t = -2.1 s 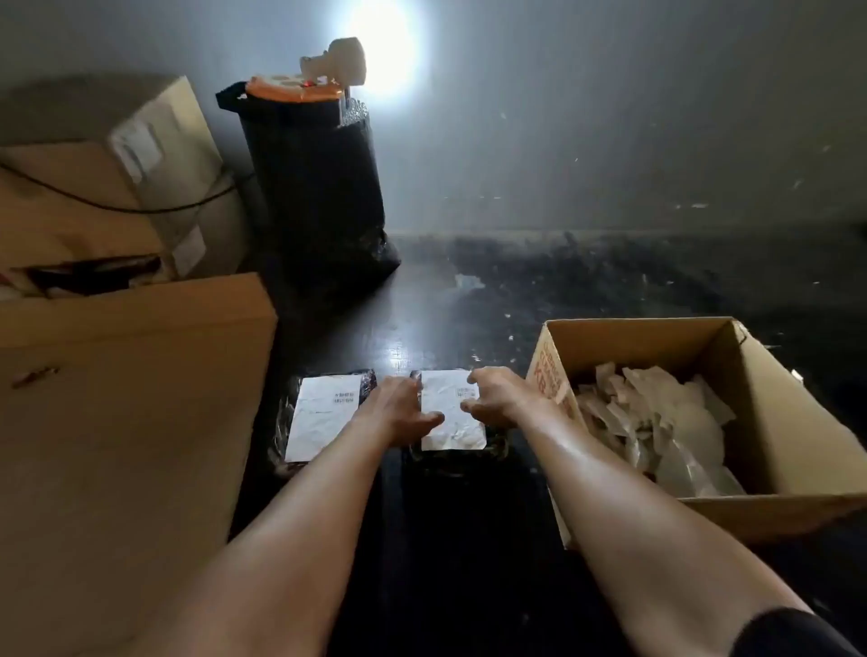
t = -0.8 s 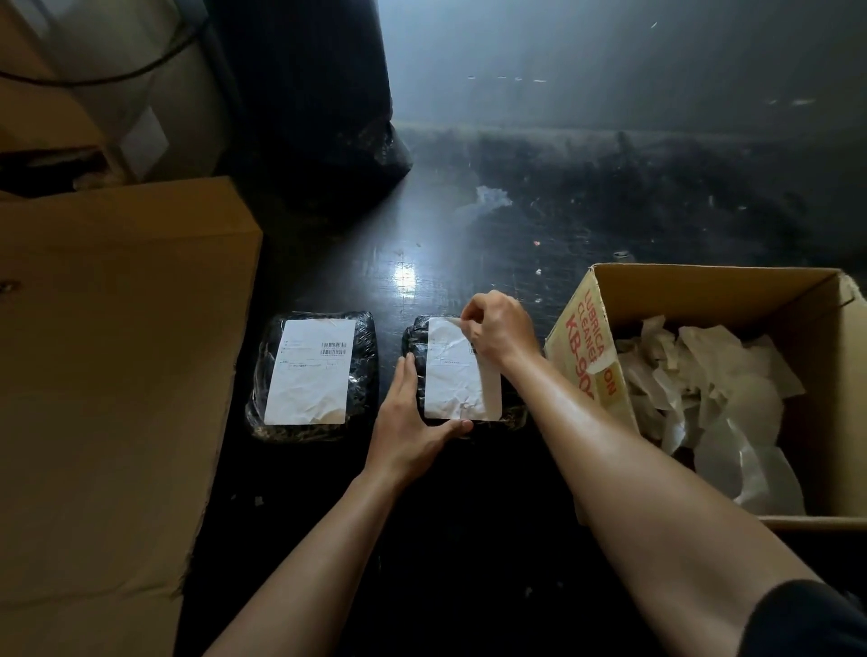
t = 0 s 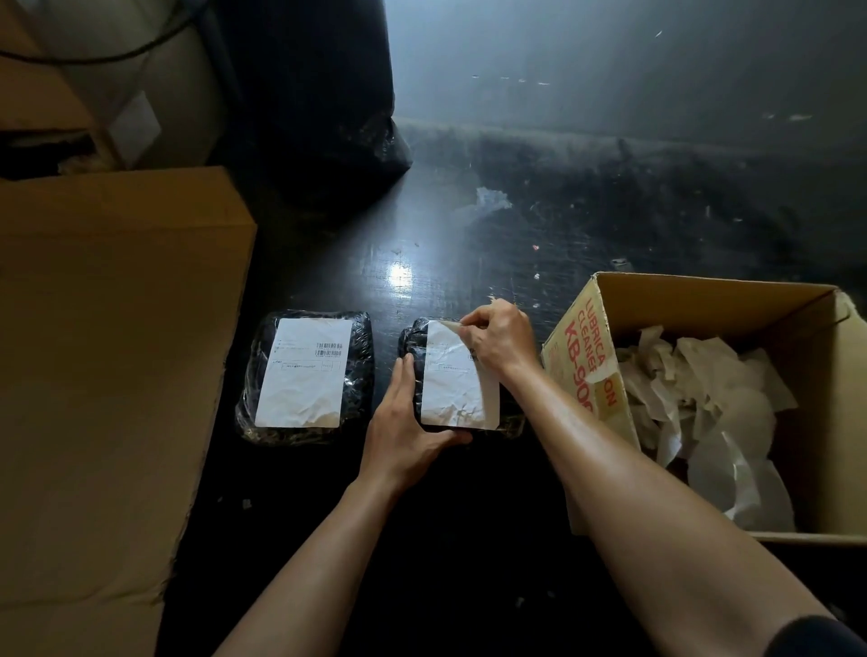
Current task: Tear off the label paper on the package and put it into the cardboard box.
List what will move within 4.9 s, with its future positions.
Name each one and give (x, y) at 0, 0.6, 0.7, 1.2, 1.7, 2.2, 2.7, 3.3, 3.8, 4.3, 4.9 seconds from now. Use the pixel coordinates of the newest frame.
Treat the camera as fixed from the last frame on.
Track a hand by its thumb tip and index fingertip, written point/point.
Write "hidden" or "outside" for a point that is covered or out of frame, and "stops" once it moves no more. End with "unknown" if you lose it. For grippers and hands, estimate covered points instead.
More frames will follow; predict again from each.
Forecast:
right hand: (460, 325)/(461, 325) (461, 333)/(459, 333) (460, 330)/(457, 331) (451, 327)/(451, 327) (450, 329)/(447, 328) (445, 331)/(447, 328) (445, 335)/(445, 331) (458, 333)/(450, 321) (448, 336)/(448, 334) (450, 341)/(451, 334) (452, 344)/(454, 335)

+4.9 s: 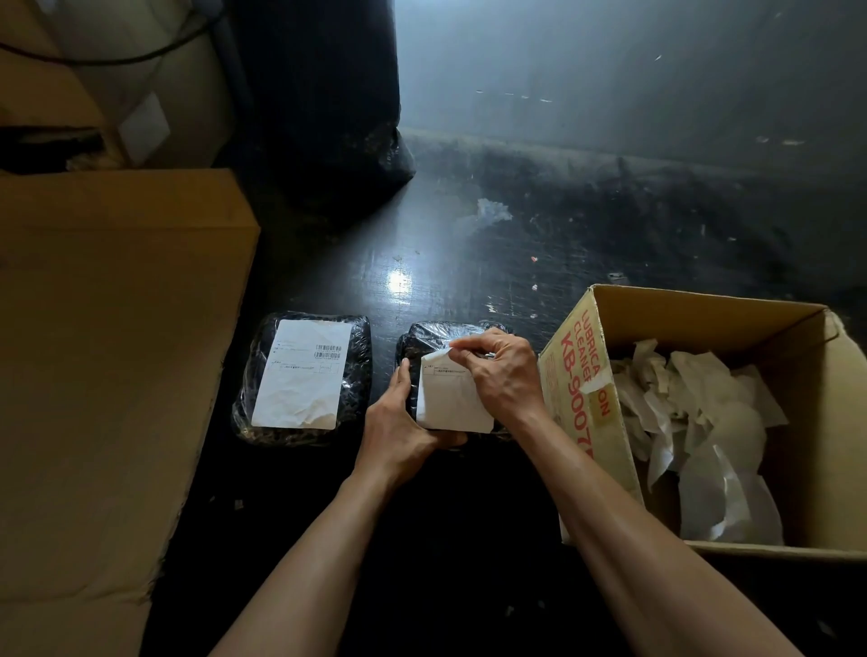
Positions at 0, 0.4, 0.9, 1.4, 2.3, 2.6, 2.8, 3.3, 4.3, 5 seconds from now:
white barcode label: (452, 392) (451, 390) (458, 381) (457, 384) (458, 385) (463, 380) (462, 378) (458, 383) (469, 382) (469, 381)
right hand: (450, 350)/(452, 341) (453, 347)/(453, 341) (459, 331)/(460, 326) (456, 340)/(459, 336) (453, 337)/(458, 335) (472, 331)/(474, 331) (468, 326)/(471, 327) (456, 343)/(459, 339) (483, 336)/(488, 332) (470, 332)/(471, 325)

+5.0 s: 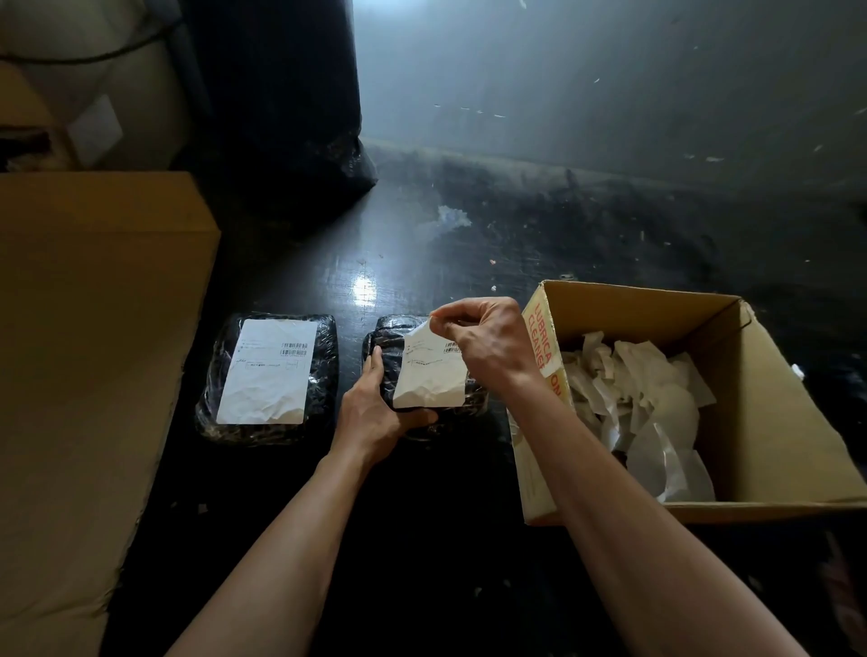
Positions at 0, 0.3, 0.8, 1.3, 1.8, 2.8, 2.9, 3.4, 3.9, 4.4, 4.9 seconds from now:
white barcode label: (432, 368) (433, 367) (429, 366) (429, 369) (451, 313) (495, 322) (519, 325) (662, 397) (689, 394) (676, 408) (654, 396)
left hand: (440, 417)/(374, 345) (442, 417)/(375, 344) (443, 417)/(375, 344) (443, 416)/(377, 344) (439, 420)/(378, 350) (418, 354)/(384, 298) (421, 332)/(391, 273) (579, 362)/(558, 302) (641, 399)/(608, 358) (589, 410)/(573, 380) (585, 409)/(555, 356)
right hand: (432, 323)/(433, 317) (433, 324)/(434, 314) (424, 329)/(428, 315) (427, 330)/(430, 325) (483, 271)/(479, 265) (530, 292)/(518, 292) (558, 289)/(548, 293) (760, 350)/(748, 344) (773, 373)/(785, 374) (712, 371)/(721, 383) (703, 366)/(709, 366)

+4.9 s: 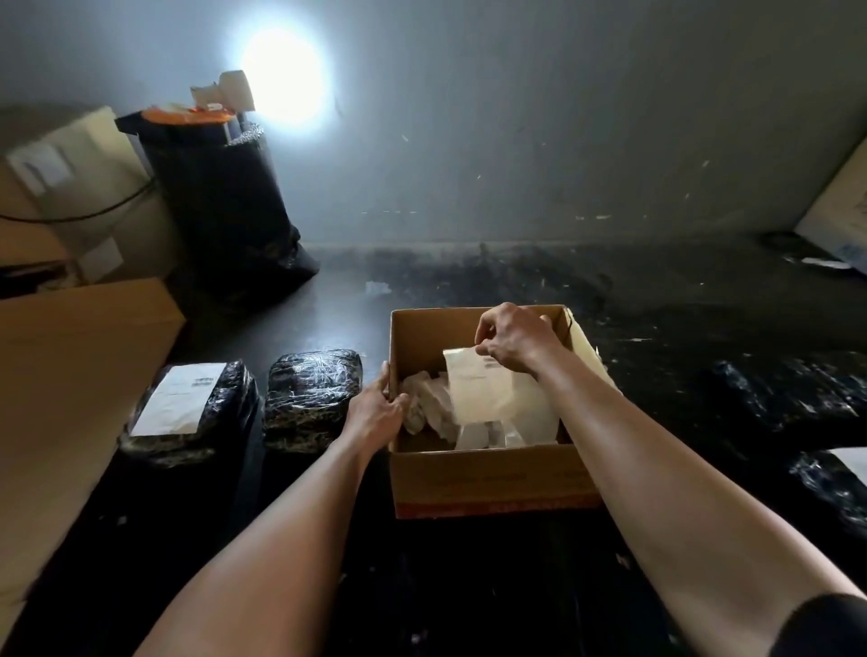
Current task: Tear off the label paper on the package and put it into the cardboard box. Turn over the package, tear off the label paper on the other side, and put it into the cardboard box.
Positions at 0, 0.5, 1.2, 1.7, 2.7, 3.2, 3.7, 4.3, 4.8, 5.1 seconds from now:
white barcode label: (480, 385) (467, 371) (486, 396) stops
black plastic-wrapped package: (313, 390) (313, 390) (313, 390) (311, 387) (310, 396) (291, 469) (291, 521) stops
left hand: (406, 394)/(386, 359) (406, 393)/(391, 359) (358, 363)/(342, 347) (287, 400)/(268, 379) (282, 430)/(267, 384) (261, 524)/(233, 460) (253, 587)/(242, 506) (270, 458)/(254, 429) (299, 441)/(268, 396) (305, 441)/(269, 397)
right hand: (474, 344)/(477, 343) (478, 355)/(488, 345) (411, 336)/(421, 324) (321, 390)/(342, 373) (301, 436)/(353, 376) (280, 526)/(340, 446) (286, 586)/(342, 498) (305, 453)/(334, 421) (319, 415)/(334, 399) (324, 397)/(335, 383)

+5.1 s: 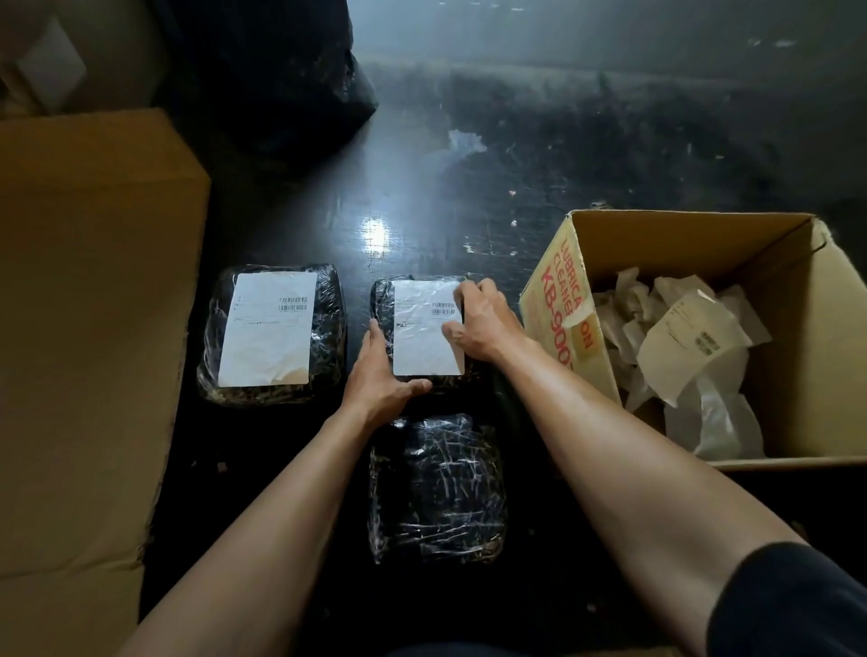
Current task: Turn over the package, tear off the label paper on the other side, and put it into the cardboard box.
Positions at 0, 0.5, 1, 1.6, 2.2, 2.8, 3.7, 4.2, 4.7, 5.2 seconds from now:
right hand: (450, 324)/(459, 303) (448, 288)/(447, 285) (446, 284)/(448, 285) (427, 283)/(432, 275) (425, 282)/(427, 283) (424, 289)/(425, 289) (425, 297)/(426, 297) (419, 303)/(425, 302) stops

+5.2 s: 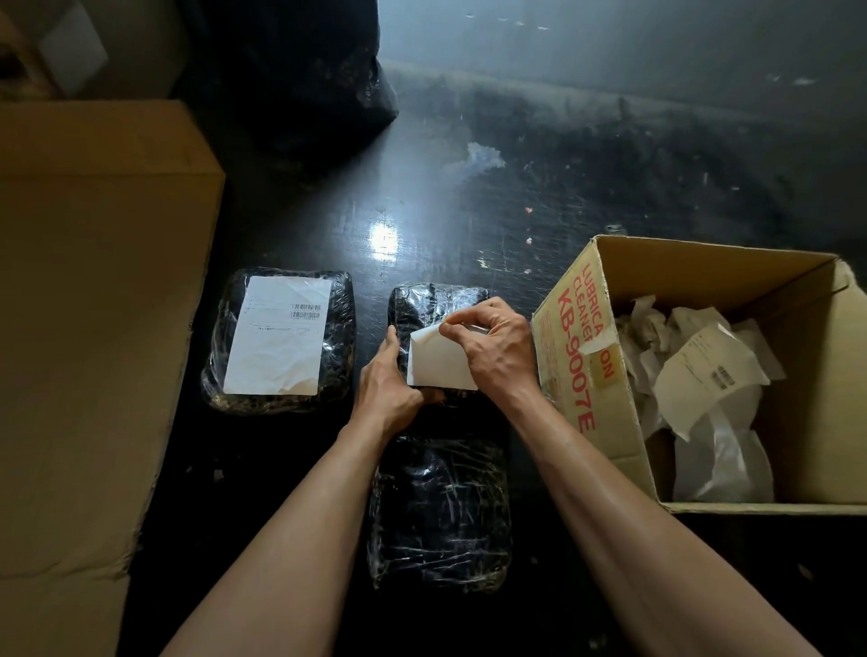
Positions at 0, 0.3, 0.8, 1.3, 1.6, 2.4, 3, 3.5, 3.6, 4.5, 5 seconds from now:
right hand: (440, 323)/(445, 323) (441, 322)/(445, 321) (451, 303)/(452, 301) (453, 322)/(453, 320) (459, 319)/(461, 317) (468, 309)/(469, 307) (447, 309)/(450, 307) (468, 311)/(470, 308) (459, 310)/(462, 308) (467, 312)/(469, 308) (454, 312)/(456, 307)

